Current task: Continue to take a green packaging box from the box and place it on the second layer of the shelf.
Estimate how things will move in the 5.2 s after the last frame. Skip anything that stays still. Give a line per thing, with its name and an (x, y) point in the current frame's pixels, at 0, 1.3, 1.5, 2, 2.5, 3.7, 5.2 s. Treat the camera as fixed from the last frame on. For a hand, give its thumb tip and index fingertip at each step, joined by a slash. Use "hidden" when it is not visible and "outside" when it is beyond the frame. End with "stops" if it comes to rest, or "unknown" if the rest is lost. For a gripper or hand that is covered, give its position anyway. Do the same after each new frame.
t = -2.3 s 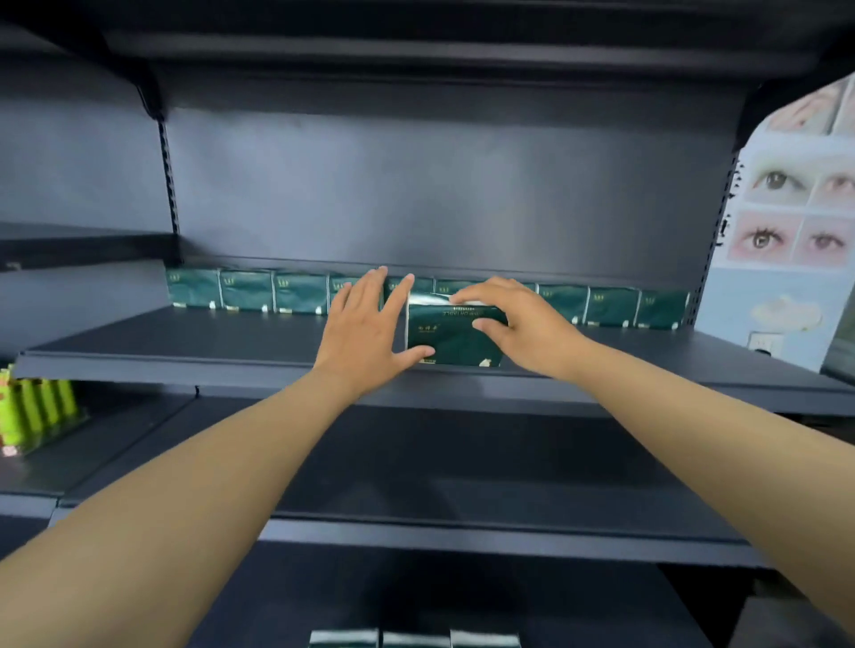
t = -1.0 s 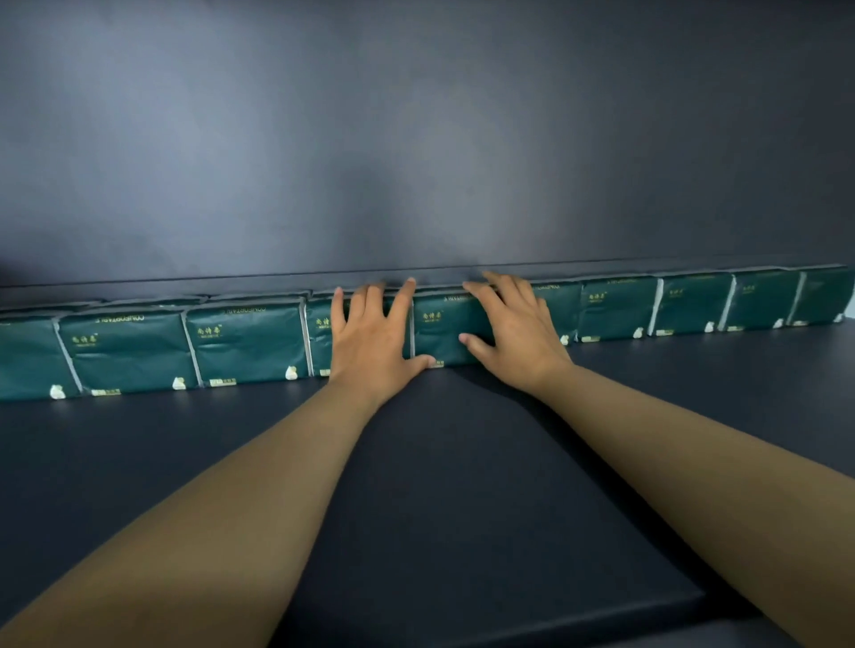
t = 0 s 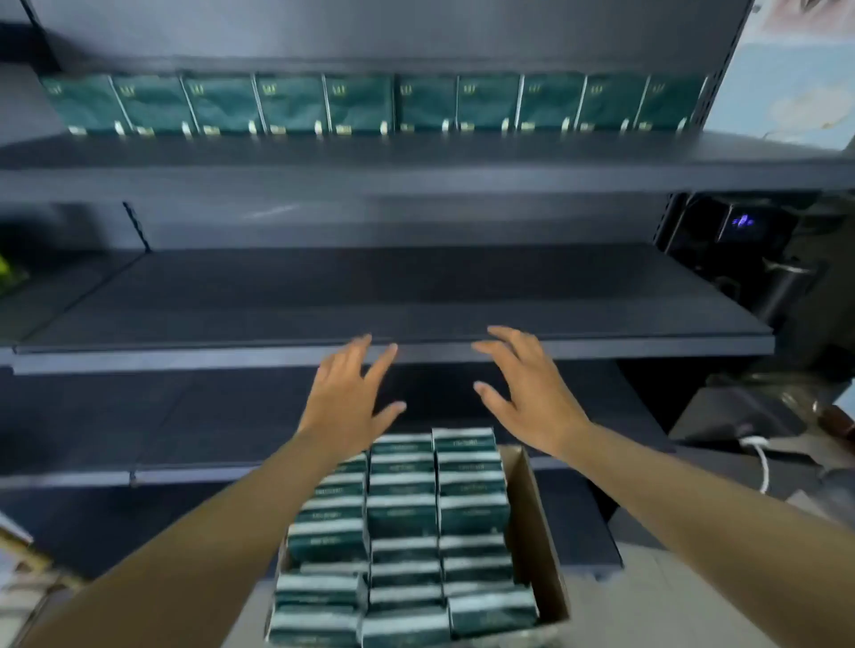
green tissue pack: (492, 611) (471, 506) (461, 383) (474, 47) (434, 73) (426, 95) (426, 95)
green tissue pack: (405, 628) (405, 628) (405, 628) hidden hidden hidden (402, 581)
left hand: (401, 418)/(386, 366) (431, 517)/(419, 446) (432, 398)/(410, 310) (443, 98)/outside (411, 110)/(382, 38) (383, 132)/(354, 57) (355, 587)/(349, 509)
right hand: (478, 391)/(474, 352) (501, 494)/(471, 466) (496, 376)/(466, 344) (503, 55)/(476, 21) (451, 71)/(434, 55) (450, 128)/(458, 90) (432, 568)/(407, 536)

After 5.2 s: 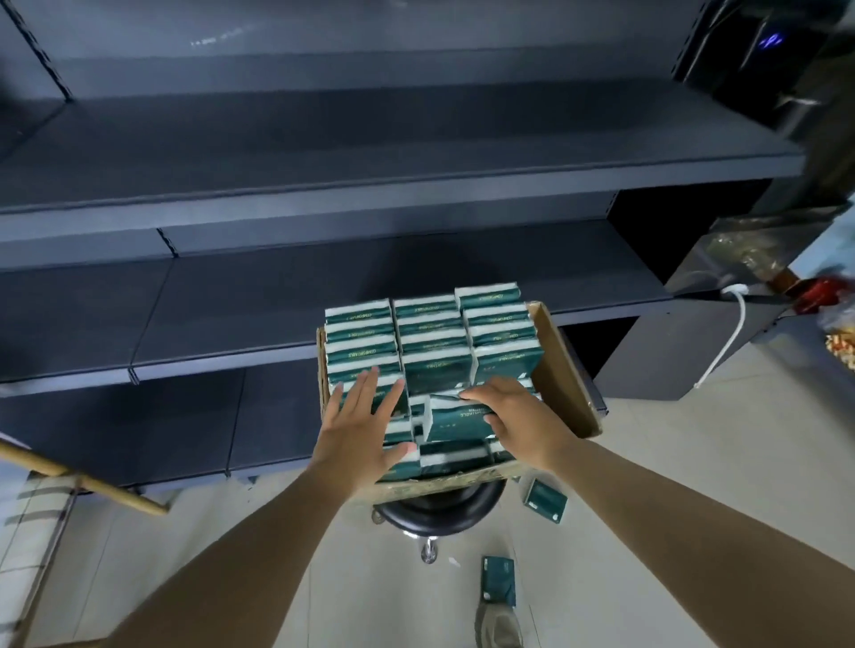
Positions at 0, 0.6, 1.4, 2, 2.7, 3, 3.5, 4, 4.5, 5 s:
green tissue pack: (458, 418) outside outside outside stops
green tissue pack: (508, 359) (508, 359) (508, 359) (508, 359) (508, 359) (508, 359) (505, 363) (613, 174) outside outside
left hand: (419, 424)/(402, 357) outside outside outside (458, 316)/(420, 279) (446, 380)/(414, 363) (445, 384)/(425, 341) (577, 183)/(553, 86) outside outside
right hand: (489, 401)/(461, 377) outside outside outside (564, 211)/(554, 177) (522, 355)/(509, 325) (522, 357)/(507, 337) (652, 154)/(634, 110) outside outside

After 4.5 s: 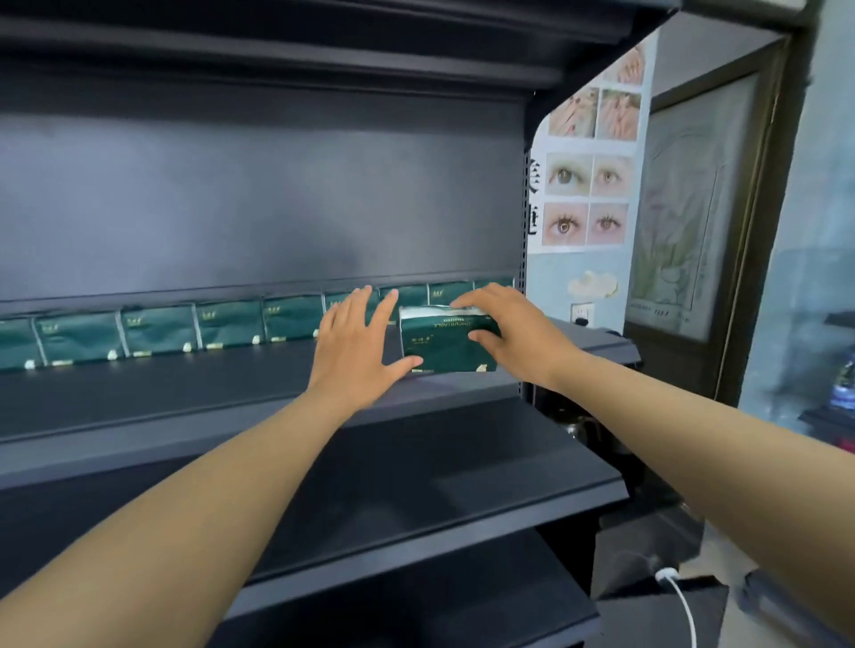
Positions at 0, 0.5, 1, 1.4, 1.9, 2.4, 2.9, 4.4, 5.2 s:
green tissue pack: (446, 339) (421, 297) (402, 306) stops
green tissue pack: outside outside outside outside outside outside outside (555, 343) (454, 303)
left hand: (420, 350)/(391, 281) (398, 317)/(371, 276) (392, 314)/(361, 287) (389, 325)/(363, 284) (278, 556)/(250, 479) outside outside (518, 357)/(479, 285) (431, 317)/(419, 273)
right hand: (471, 329)/(454, 302) (431, 290)/(422, 275) (404, 307)/(401, 282) (417, 313)/(414, 286) (360, 500)/(361, 449) outside outside (585, 334)/(572, 313) (463, 303)/(461, 285)

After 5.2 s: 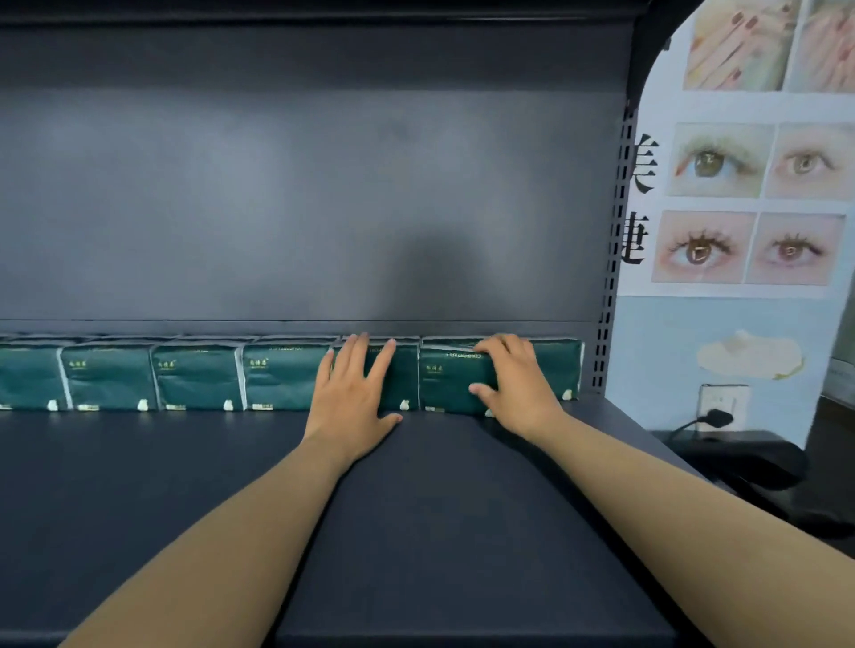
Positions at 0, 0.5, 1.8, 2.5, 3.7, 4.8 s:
left hand: (408, 402)/(391, 326) (396, 417)/(385, 334) unknown
right hand: (472, 382)/(476, 348) (458, 387)/(470, 332) unknown

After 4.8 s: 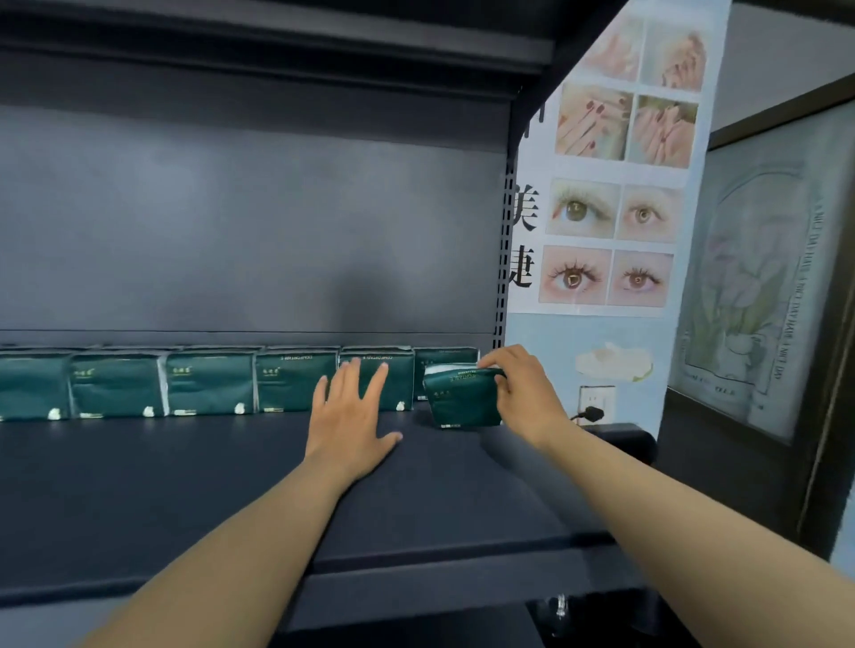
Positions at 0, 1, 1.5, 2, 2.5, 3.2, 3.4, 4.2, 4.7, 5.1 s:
green tissue pack: (464, 397) (447, 378) stops
left hand: (404, 416)/(384, 348) (313, 431)/(303, 363) outside unknown
right hand: (507, 377)/(478, 367) (412, 435)/(415, 385) outside unknown

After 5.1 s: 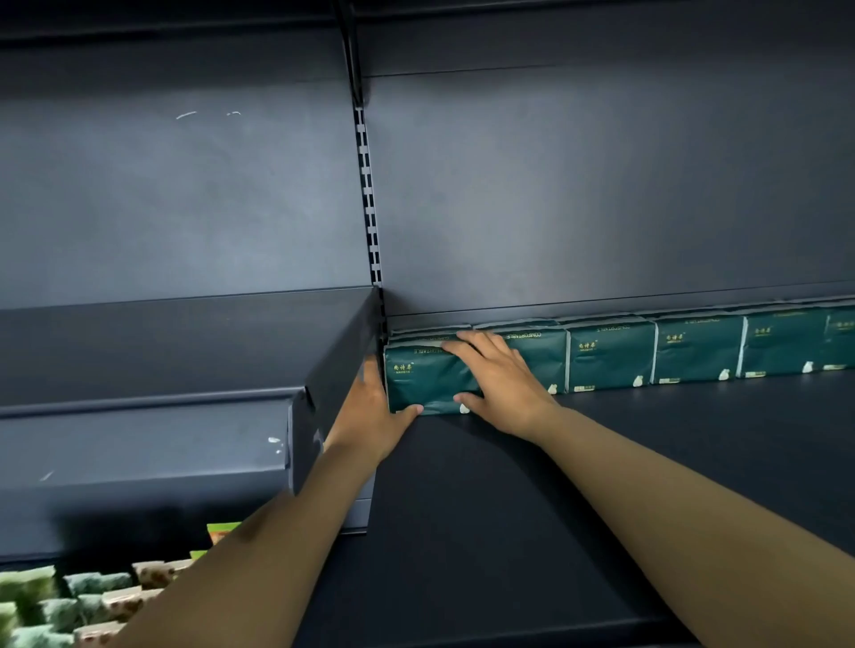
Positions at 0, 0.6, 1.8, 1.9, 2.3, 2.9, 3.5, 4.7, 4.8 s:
green tissue pack: hidden hidden hidden hidden hidden outside (838, 469) (540, 374) (540, 374)
left hand: (425, 389)/(379, 340) (509, 454)/(433, 381) unknown
right hand: (454, 389)/(442, 338) (587, 415)/(589, 350) unknown

